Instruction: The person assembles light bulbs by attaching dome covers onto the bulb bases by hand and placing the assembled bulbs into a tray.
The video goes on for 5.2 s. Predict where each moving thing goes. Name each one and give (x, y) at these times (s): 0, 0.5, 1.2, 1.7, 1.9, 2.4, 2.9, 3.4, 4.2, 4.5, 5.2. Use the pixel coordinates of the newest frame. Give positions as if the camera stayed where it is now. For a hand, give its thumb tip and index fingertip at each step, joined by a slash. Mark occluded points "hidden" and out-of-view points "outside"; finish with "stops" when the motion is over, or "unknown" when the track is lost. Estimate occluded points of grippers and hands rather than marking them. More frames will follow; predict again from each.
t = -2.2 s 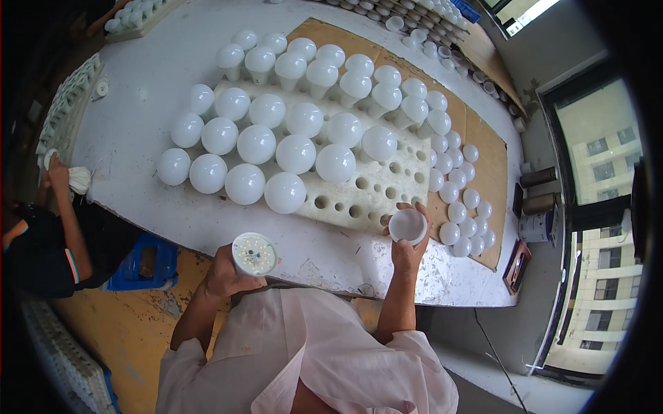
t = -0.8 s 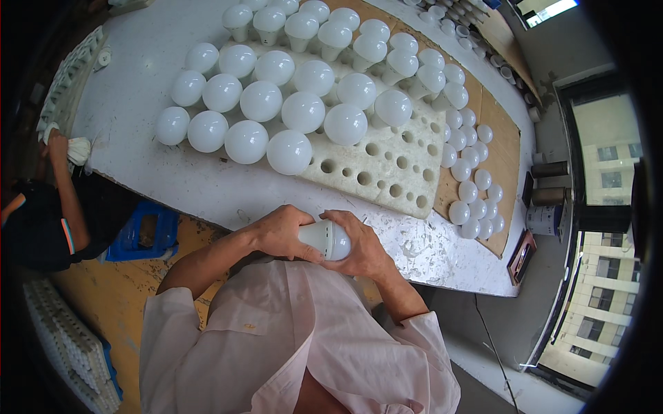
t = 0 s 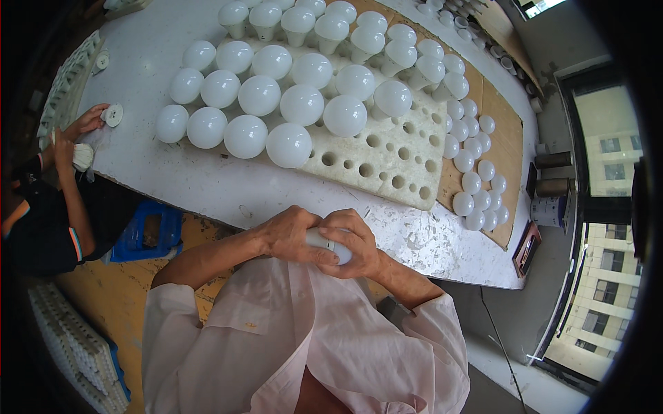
white LED bulb base: (319, 240) (317, 232) (425, 132) (418, 126) hidden hidden hidden hidden hidden hidden hidden
white dome cover: (341, 252) (340, 243) (454, 131) (427, 115) stops
white LED bulb base: (113, 115) (113, 115) (113, 115) (113, 115) (113, 115) (97, 117) (118, 143) (301, 221) (320, 221) (317, 227) (316, 241)
white dome cover: (463, 204) (463, 204) (463, 204) (464, 201) (465, 201) (476, 213) (480, 200) (388, 208) (364, 215) (349, 228) (341, 247)
left hand: (331, 263)/(319, 241) (332, 255)/(316, 236) (307, 229)/(305, 210) (179, 192)/(182, 185) (134, 124)/(137, 130) (122, 102)/(132, 115) (126, 150)/(134, 141) (309, 255)/(317, 223) (331, 252)/(333, 228) (326, 255)/(321, 233) (326, 268)/(317, 240)
right hand: (320, 252)/(322, 232) (323, 249)/(322, 233) (431, 134)/(467, 121) (469, 171)/(484, 164) (457, 199)/(474, 192) (468, 205)/(482, 199) (473, 207)/(493, 190) (373, 234)/(392, 179) (345, 246)/(363, 192) (328, 252)/(336, 200) (319, 255)/(319, 223)

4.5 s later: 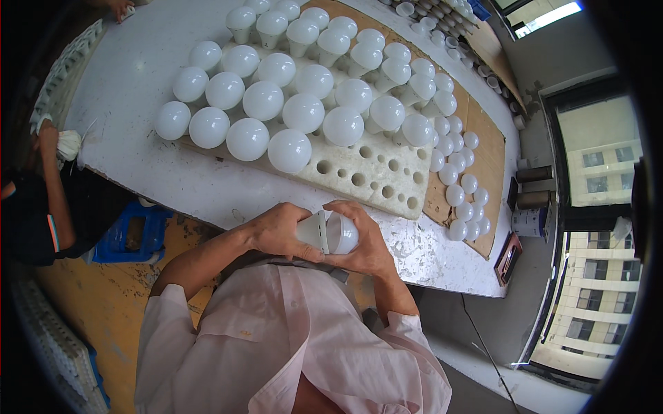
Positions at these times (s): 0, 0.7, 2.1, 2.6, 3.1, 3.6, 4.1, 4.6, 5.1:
white LED bulb base: (313, 231) (311, 245) (309, 249) (360, 201) (426, 152) hidden hidden hidden hidden
white dome cover: (342, 234) (333, 253) (327, 260) (391, 202) (444, 146) stops
white LED bulb base: hidden (168, 54) (168, 54) (168, 54) (168, 54) (168, 54) (99, 97) (124, 96) (235, 192)
white dome cover: (455, 195) (455, 195) (455, 195) (455, 195) (453, 196) (452, 198) (462, 212) (464, 219) (417, 216)
left hand: (320, 259)/(314, 239) (319, 272)/(309, 246) (322, 270)/(298, 260) (306, 236)/(307, 227) (267, 237)/(272, 223) (174, 164)/(179, 164) (124, 92)/(120, 111) (128, 120)/(134, 126) (215, 243)/(220, 222)
right hand: (321, 258)/(330, 206) (312, 260)/(315, 228) (313, 258)/(313, 247) (362, 215)/(397, 184) (464, 160)/(480, 152) (446, 198)/(461, 190) (462, 220)/(470, 215) (459, 221)/(476, 211) (409, 231)/(428, 192)

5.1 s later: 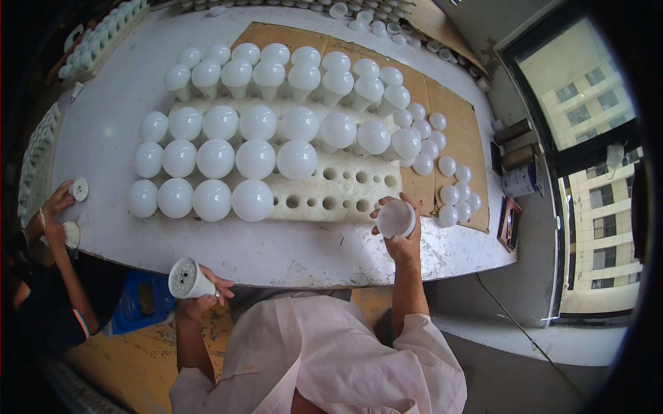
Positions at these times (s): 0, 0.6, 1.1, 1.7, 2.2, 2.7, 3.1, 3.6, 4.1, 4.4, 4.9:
white LED bulb base: (190, 280) (293, 267) (285, 271) (284, 280) (288, 284) (280, 265) (324, 211) hidden hidden hidden hidden
white dome cover: (396, 219) (343, 247) (330, 262) (324, 275) (325, 283) (313, 245) (354, 198) (338, 163) stops
white LED bulb base: hidden hidden (118, 201) (118, 201) (118, 201) (118, 201) (118, 201) (118, 201) (118, 201) (95, 137) (102, 136)
left hand: (215, 297)/(213, 277) (312, 288)/(312, 264) (307, 288)/(300, 272) (305, 296)/(295, 280) (311, 297)/(300, 283) (288, 240)/(312, 261) (289, 262)/(302, 262) (247, 282)/(253, 276) (118, 197)/(117, 192) (130, 142)/(120, 153) (117, 150)/(115, 160)
right hand: (390, 238)/(401, 193) (333, 276)/(342, 225) (319, 288)/(318, 241) (313, 292)/(308, 252) (305, 291)/(303, 269) (306, 278)/(316, 222) (334, 222)/(366, 177) (388, 183)/(406, 163) (442, 208)/(458, 203) (467, 213)/(462, 208) (444, 213)/(453, 198)

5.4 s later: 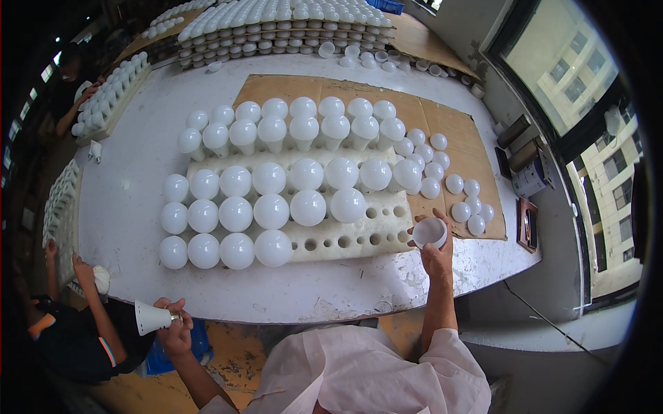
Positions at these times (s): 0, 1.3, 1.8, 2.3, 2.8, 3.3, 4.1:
white LED bulb base: (153, 318) (330, 302) (329, 312) (328, 313) (327, 317) (332, 319) (360, 262)
white dome cover: (429, 233) (361, 292) (350, 309) (348, 316) (347, 319) (351, 321) (383, 253)
left hand: (175, 322)/(164, 299) (342, 325)/(340, 303) (338, 330)/(327, 318) (344, 316)/(332, 308) (342, 318)/(335, 316) (350, 320)/(337, 329) (314, 277)/(336, 282)
right hand: (424, 245)/(433, 210) (359, 317)/(356, 270) (343, 329)/(331, 292) (343, 324)/(329, 293) (332, 325)/(322, 301) (335, 327)/(335, 315) (361, 274)/(386, 231)

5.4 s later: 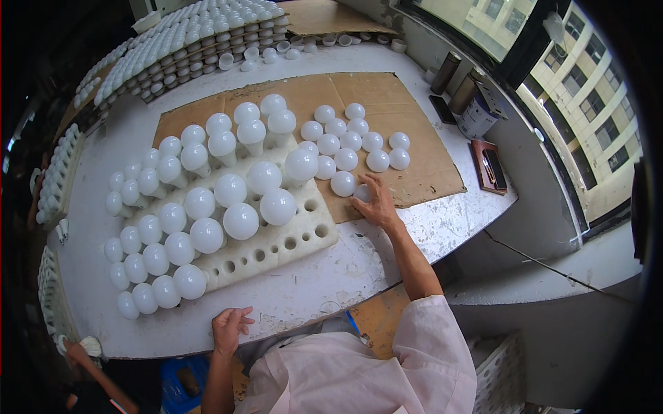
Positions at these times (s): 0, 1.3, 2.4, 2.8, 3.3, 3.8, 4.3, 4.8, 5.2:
white LED bulb base: hidden (64, 350) (64, 350) (64, 350) (64, 350) (117, 313) (217, 332) (209, 326) (209, 329)
white dome cover: (364, 193) (327, 203) (328, 198) (331, 197) (336, 198) (333, 204) (289, 275) (274, 292) (268, 302)
left hand: (238, 311)/(245, 314) (158, 313)/(146, 307) (159, 306)/(155, 299) (155, 310)/(145, 300) (125, 298)/(116, 276) (129, 312)/(115, 305) (250, 353)/(244, 326) (270, 332)/(274, 311) (265, 337)/(265, 320)
right hand: (357, 200)/(366, 176) (328, 198)/(340, 174) (325, 192)/(342, 171) (328, 192)/(345, 172) (331, 195)/(351, 173) (322, 210)/(349, 184) (310, 281)/(293, 244) (292, 304)/(278, 266) (281, 325)/(265, 281)

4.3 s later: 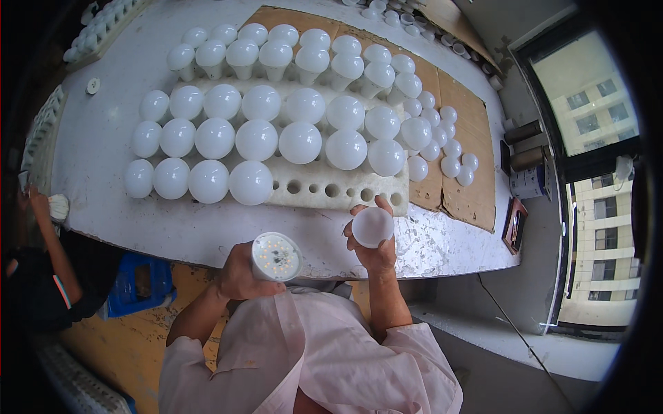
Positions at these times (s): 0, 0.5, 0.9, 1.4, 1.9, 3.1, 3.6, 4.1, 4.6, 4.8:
white LED bulb base: (275, 257) (304, 252) (290, 254) (290, 267) (291, 277) (298, 200) hidden hidden hidden hidden
white dome cover: (372, 227) (350, 236) (336, 245) (317, 266) (320, 276) (318, 186) (303, 185) (297, 186) stops
left hand: (278, 290)/(283, 257) (317, 276)/(322, 254) (310, 279)/(308, 260) (301, 290)/(293, 273) (308, 290)/(300, 275) (283, 242)/(294, 243) (281, 242)/(283, 238) (266, 242)/(263, 235) (257, 241)/(256, 239) (261, 241)/(257, 237)
right hand: (385, 242)/(375, 199) (359, 257)/(351, 212) (331, 272)/(333, 220) (308, 290)/(301, 242) (301, 286)/(296, 258) (303, 208)/(321, 163) (304, 213)/(312, 172) (433, 135)/(451, 124) (410, 107)/(425, 95) (411, 108)/(425, 96)

